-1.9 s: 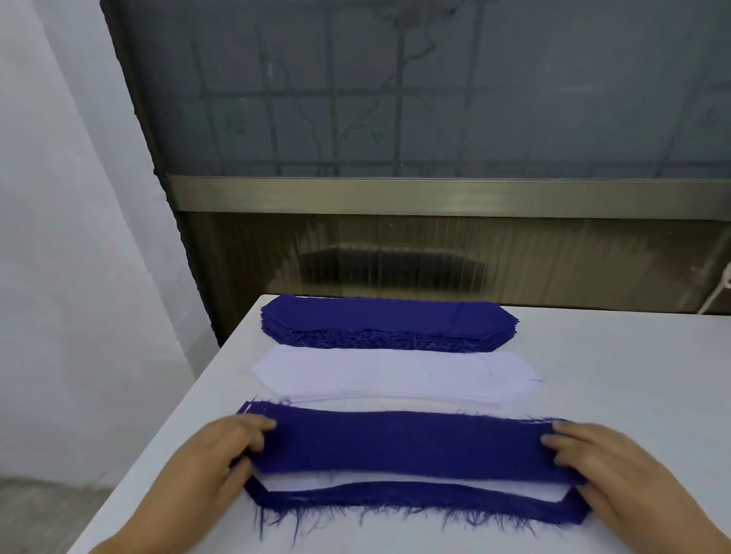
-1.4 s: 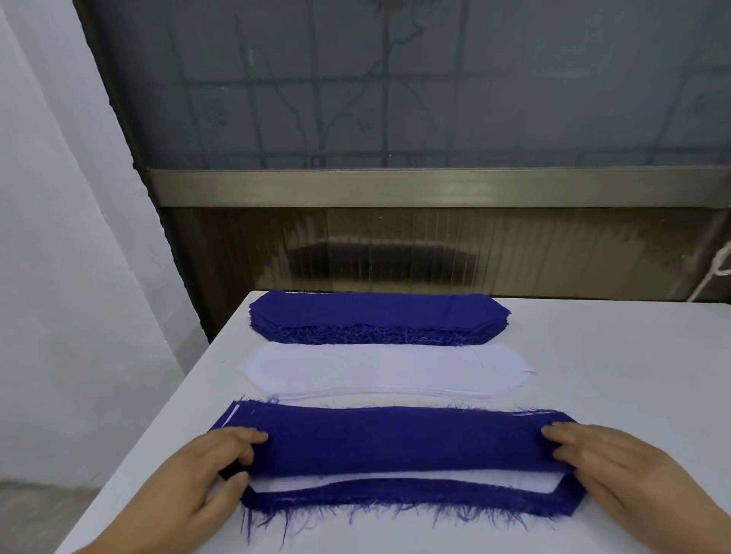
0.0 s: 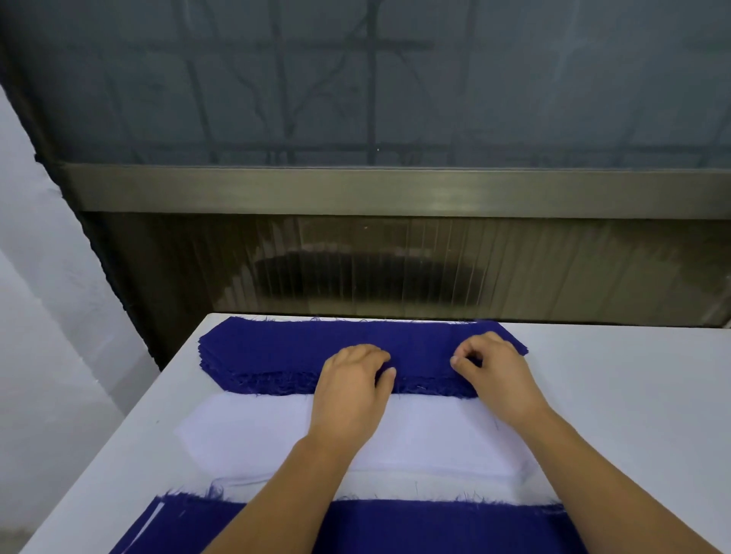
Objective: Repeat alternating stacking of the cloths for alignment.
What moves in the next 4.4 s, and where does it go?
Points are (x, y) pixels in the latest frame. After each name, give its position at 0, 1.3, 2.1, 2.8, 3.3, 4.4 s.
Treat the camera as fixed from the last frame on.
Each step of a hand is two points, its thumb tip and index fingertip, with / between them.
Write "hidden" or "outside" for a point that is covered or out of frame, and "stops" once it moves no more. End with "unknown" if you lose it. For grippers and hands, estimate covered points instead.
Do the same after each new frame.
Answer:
dark blue cloth piece: (365, 340) (363, 336) (368, 340) (369, 509) (373, 529) outside
left hand: (390, 364)/(389, 346) (379, 357)/(385, 358) (354, 364)/(365, 344) (208, 536)/(218, 544) outside/(165, 553) (236, 508)/(212, 542)
right hand: (454, 358)/(452, 362) (460, 339)/(469, 365) (451, 367)/(449, 360) outside/(547, 548) (584, 541)/(572, 541) (578, 513)/(590, 539)

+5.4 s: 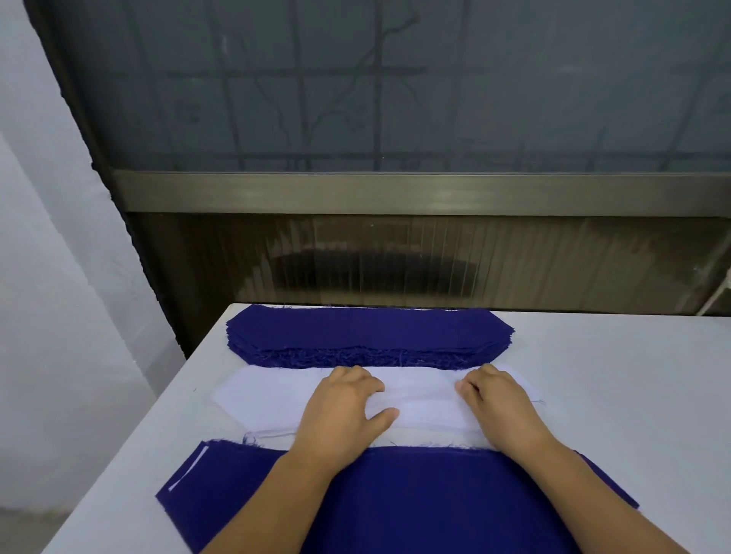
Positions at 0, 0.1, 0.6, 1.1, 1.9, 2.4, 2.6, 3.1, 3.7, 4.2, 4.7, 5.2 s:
white cloth piece: (386, 396) (388, 396) (391, 384) (383, 397) (387, 488) (395, 493) (389, 502) stops
white cloth piece: hidden hidden hidden (381, 402) (381, 402) (381, 402) (381, 402) (381, 402) (385, 395) (383, 394) (383, 392) (385, 387)
left hand: (397, 403)/(388, 379) (382, 395)/(383, 377) (361, 381)/(371, 378) (241, 436)/(260, 409) (203, 507)/(221, 505) (207, 521)/(224, 489) (207, 454)/(183, 497) (375, 396)/(377, 386) (373, 389)/(379, 384) (363, 390)/(369, 392) (359, 387)/(374, 382) (301, 385)/(316, 364)
right hand: (466, 380)/(473, 402) (466, 376)/(474, 400) (457, 393)/(454, 391) (506, 395)/(498, 398) (555, 526)/(531, 526) (581, 506)/(575, 511) (591, 454)/(601, 483) (457, 404)/(459, 400) (463, 378)/(468, 402) (438, 403)/(442, 398) (449, 393)/(451, 399) (472, 387)/(464, 385)

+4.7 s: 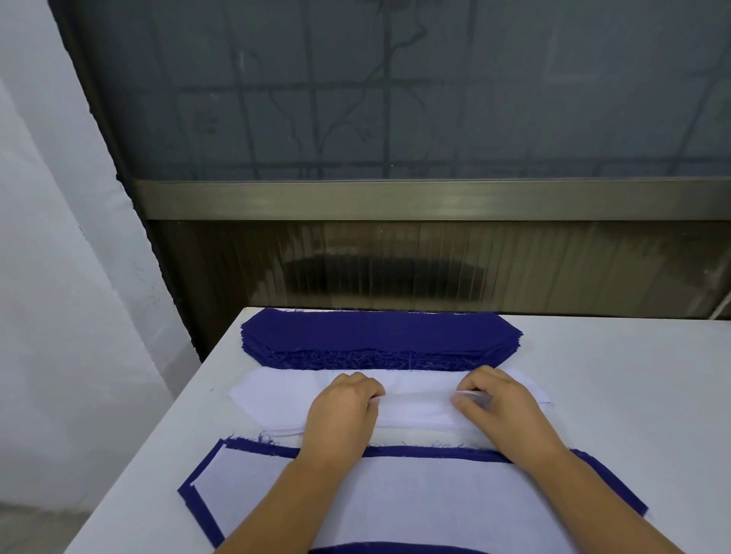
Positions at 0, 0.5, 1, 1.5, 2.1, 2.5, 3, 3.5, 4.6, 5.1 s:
white cloth piece: (393, 393) (395, 388) (386, 449) (399, 482) (402, 491) stops
left hand: (370, 389)/(384, 384) (313, 386)/(327, 366) (209, 455)/(245, 440) (219, 504)/(244, 490) (251, 506)/(252, 501) (269, 463)/(257, 479) (391, 342)/(397, 326) (419, 340)/(410, 333) (404, 327)/(410, 329) (356, 327)/(365, 323)
right hand: (458, 395)/(460, 400) (481, 389)/(472, 387) (531, 446)/(513, 447) (556, 525)/(533, 524) (544, 534)/(554, 541) (601, 481)/(595, 476) (456, 338)/(453, 329) (453, 323)/(461, 342) (453, 337)/(452, 330) (466, 337)/(457, 335)

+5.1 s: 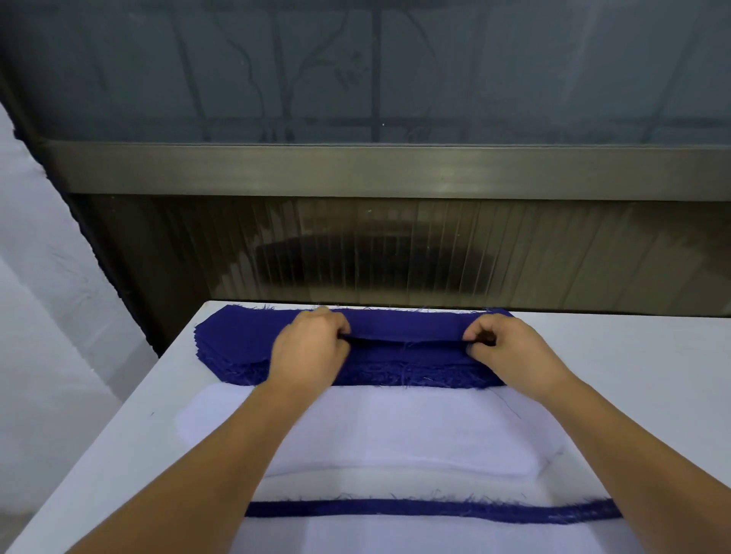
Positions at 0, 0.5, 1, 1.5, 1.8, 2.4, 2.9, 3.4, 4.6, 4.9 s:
dark blue cloth piece: (377, 327) (379, 317) (393, 537) (395, 536) (395, 548) (386, 539) stops
dark blue cloth piece: hidden (367, 357) (367, 357) (367, 357) (367, 357) (367, 357) (372, 333) (369, 331) (368, 323) (365, 333)
left hand: (337, 332)/(348, 326) (220, 326)/(232, 309) outside outside outside (324, 427)/(324, 414) (395, 351)/(390, 334) (391, 348)/(380, 331) (260, 333)/(267, 323) (210, 353)/(221, 343)
right hand: (471, 344)/(462, 342) (537, 325)/(523, 315) outside outside outside (512, 408)/(502, 399) (456, 347)/(456, 349) (465, 324)/(468, 346) (478, 334)/(470, 329) (522, 346)/(502, 335)

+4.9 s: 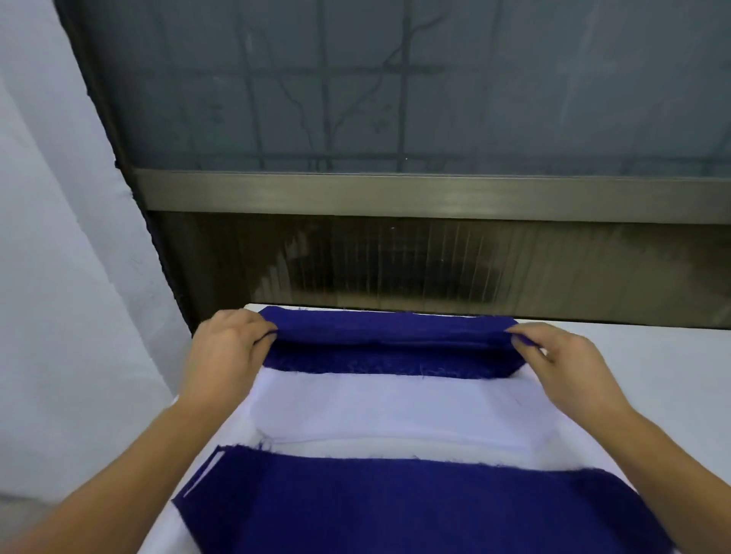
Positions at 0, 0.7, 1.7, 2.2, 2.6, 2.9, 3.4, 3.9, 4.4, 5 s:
dark blue cloth piece: (391, 328) (415, 537) (417, 533) (417, 533) (417, 533) (417, 533) (417, 533) (417, 533) hidden hidden
white cloth piece: (396, 408) (396, 408) (396, 408) (404, 405) (405, 404) (404, 403) (403, 394) (416, 507) (420, 512) (411, 529)
left hand: (264, 340)/(272, 333) (228, 551)/(241, 544) (363, 417)/(369, 415) (417, 414)/(405, 396) (391, 395)/(398, 394) (388, 389)/(392, 397) (265, 409)/(283, 389) (238, 536)/(261, 521) (245, 553)/(253, 534) (400, 399)/(402, 392)
right hand: (522, 341)/(505, 332) outside (506, 418)/(493, 407) (476, 403)/(483, 414) (479, 388)/(488, 412) (455, 418)/(463, 399) (533, 406)/(524, 402) (613, 553)/(574, 540) outside (462, 410)/(459, 405)

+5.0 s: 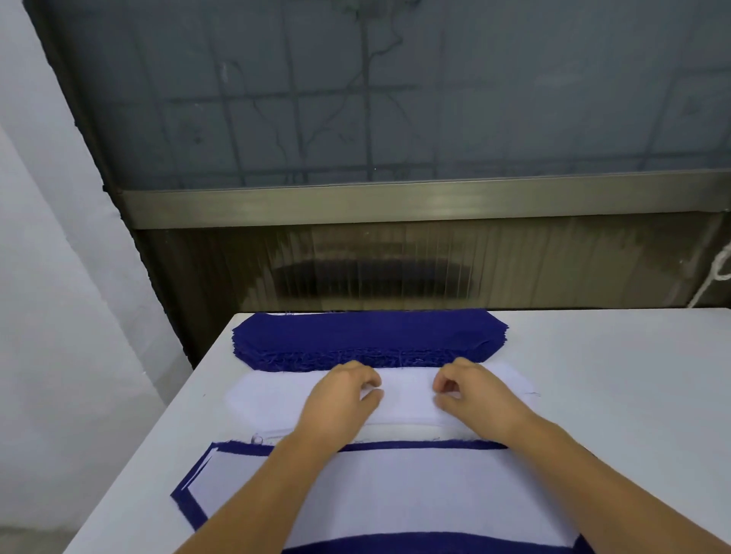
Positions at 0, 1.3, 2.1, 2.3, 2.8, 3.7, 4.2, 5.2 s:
white cloth piece: (388, 396) (389, 388) (398, 483) (398, 484) (396, 484) (390, 488) (386, 499) (386, 499)
left hand: (380, 387)/(382, 381) (305, 375)/(315, 379) (225, 507)/(252, 488) (236, 510)/(259, 499) (241, 503)/(263, 508) (211, 495)/(215, 506) (377, 350)/(377, 331) (390, 339)/(379, 324)
right hand: (436, 393)/(434, 389) (479, 374)/(483, 383) (569, 487)/(555, 483) (575, 487)/(552, 483) (580, 495)/(559, 489) (576, 490)/(569, 488) (447, 348)/(439, 341) (436, 322)/(436, 327)

